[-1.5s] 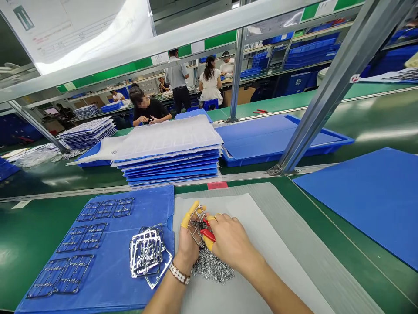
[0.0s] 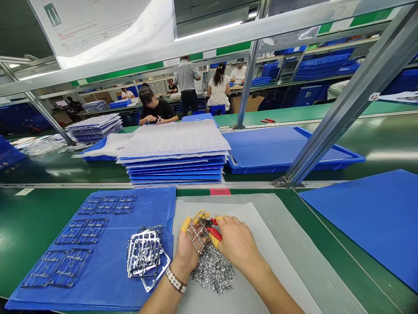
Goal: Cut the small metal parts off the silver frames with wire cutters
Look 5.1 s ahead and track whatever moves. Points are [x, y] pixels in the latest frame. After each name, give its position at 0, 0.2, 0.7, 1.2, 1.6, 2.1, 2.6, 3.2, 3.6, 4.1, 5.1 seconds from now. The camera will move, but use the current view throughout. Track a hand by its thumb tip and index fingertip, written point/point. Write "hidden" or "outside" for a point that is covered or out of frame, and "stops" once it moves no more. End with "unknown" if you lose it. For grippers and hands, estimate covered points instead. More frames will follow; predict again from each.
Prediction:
red-handled wire cutters: [212, 228] [212, 228] [216, 229] [214, 228] [214, 228] [214, 229] [223, 234] [216, 236] [217, 236] [209, 244] [224, 222]
silver frame with small parts: [199, 232] [200, 233] [199, 232] [199, 232] [199, 233] [200, 233] [199, 231] [198, 230] [196, 229] [196, 229] [208, 231]
left hand: [191, 217]/[201, 216] [192, 217]/[203, 216] [192, 217]/[205, 214] [192, 217]/[204, 216] [192, 217]/[203, 217] [193, 218]/[204, 216] [188, 215]/[202, 211] [187, 214]/[202, 212] [183, 213]/[198, 210] [184, 213]/[198, 210] [217, 244]/[202, 211]
right hand: [217, 230]/[218, 228] [219, 231]/[219, 228] [220, 230]/[221, 225] [218, 230]/[220, 228] [218, 230]/[220, 228] [218, 231]/[219, 228] [228, 237]/[227, 231] [222, 240]/[222, 236] [223, 240]/[223, 236] [214, 246]/[211, 237] [215, 223]/[215, 216]

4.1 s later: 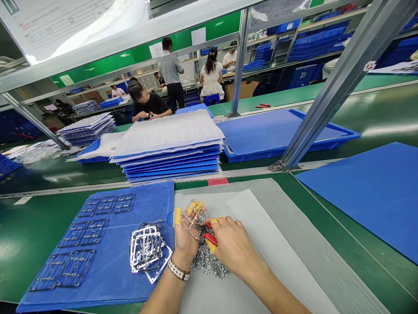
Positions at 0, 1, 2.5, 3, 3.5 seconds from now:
red-handled wire cutters: [208, 233] [221, 211] [206, 226] [215, 227] [214, 220]
silver frame with small parts: [195, 220] [206, 221] [197, 223] [199, 225] [201, 225]
left hand: [181, 206]/[196, 202] [215, 233]/[199, 202] [186, 208]/[198, 202] [188, 208]/[204, 206] [190, 208]/[204, 207]
right hand: [214, 235]/[210, 226] [212, 213]/[212, 206] [212, 228]/[209, 222] [216, 228]/[217, 222] [217, 221]/[219, 219]

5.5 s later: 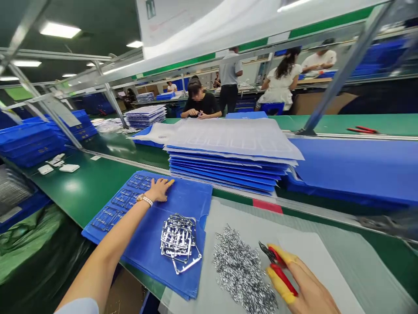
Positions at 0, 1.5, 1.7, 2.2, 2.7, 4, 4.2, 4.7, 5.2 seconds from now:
red-handled wire cutters: [277, 264] [253, 258] [253, 259] [255, 261] [263, 252] [261, 262] [261, 259] [251, 265] [277, 257]
silver frame with small parts: [157, 187] [241, 244] [242, 244] [245, 249] [245, 248] [240, 244] [238, 242] [237, 239] [249, 236]
left hand: [171, 197]/[175, 180] [231, 222]/[248, 222] [231, 223]/[247, 222] [233, 225]/[251, 228] [235, 224]/[255, 231] [228, 221]/[247, 225] [225, 219]/[244, 221] [223, 219]/[241, 219] [247, 244]/[249, 223]
right hand: [275, 268]/[272, 248] [253, 259]/[251, 247] [253, 260]/[251, 247] [262, 264]/[260, 253] [265, 256]/[267, 249] [268, 267]/[267, 259] [272, 268]/[268, 260] [254, 267]/[253, 260] [265, 254]/[262, 248]

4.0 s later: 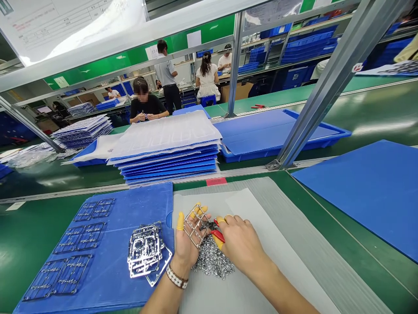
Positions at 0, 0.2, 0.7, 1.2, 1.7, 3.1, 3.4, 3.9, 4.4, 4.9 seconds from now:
red-handled wire cutters: [216, 230] [216, 229] [210, 238] [221, 221] [215, 235] [215, 230] [216, 225] [216, 225] [211, 239] [209, 241]
silver frame with small parts: [196, 226] [195, 224] [193, 222] [198, 215] [209, 214] [199, 232] [200, 232] [200, 231] [195, 230] [193, 227]
left hand: [183, 211]/[199, 206] [180, 210]/[197, 204] [179, 211]/[194, 204] [198, 223]/[198, 204] [193, 220]/[194, 200] [185, 211]/[202, 206] [185, 211]/[204, 207] [186, 212]/[201, 207] [175, 210]/[193, 204] [176, 212]/[192, 204]
right hand: [221, 232]/[220, 226] [223, 231]/[220, 225] [211, 238]/[211, 232] [213, 224]/[212, 220] [213, 234]/[206, 227] [217, 231]/[217, 227] [216, 227]/[219, 222] [220, 227]/[221, 224] [213, 240]/[215, 237] [213, 243]/[214, 241]

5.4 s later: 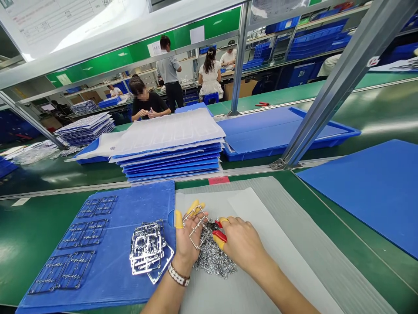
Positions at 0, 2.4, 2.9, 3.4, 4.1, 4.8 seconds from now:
red-handled wire cutters: [217, 230] hidden hidden [216, 242] [210, 238] [214, 226]
silver frame with small parts: [76, 270] [80, 268] [86, 255] [180, 229] [200, 224] [201, 229]
left hand: [178, 210]/[196, 203] [98, 262]/[89, 246] [95, 256]/[82, 236] [168, 211]/[185, 201] [191, 207]/[205, 203] [195, 209]/[209, 205]

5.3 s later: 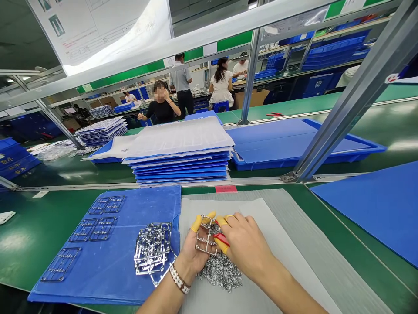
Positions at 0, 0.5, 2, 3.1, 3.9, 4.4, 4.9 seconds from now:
red-handled wire cutters: [220, 234] [219, 233] [224, 248] [232, 223] [212, 239] [215, 239] [218, 229]
silver frame with small parts: [208, 235] [208, 235] [206, 232] [212, 220] [202, 230] stops
left hand: [202, 215]/[215, 213] [203, 217]/[214, 214] [198, 212]/[217, 215] [218, 240]/[201, 206] [191, 214]/[204, 209] [192, 215]/[206, 210] [192, 215]/[207, 210]
right hand: [223, 232]/[219, 224] [228, 232]/[221, 228] [229, 248]/[227, 243] [225, 227]/[222, 217] [211, 239]/[212, 231] [220, 240]/[216, 230] [221, 229]/[221, 224]

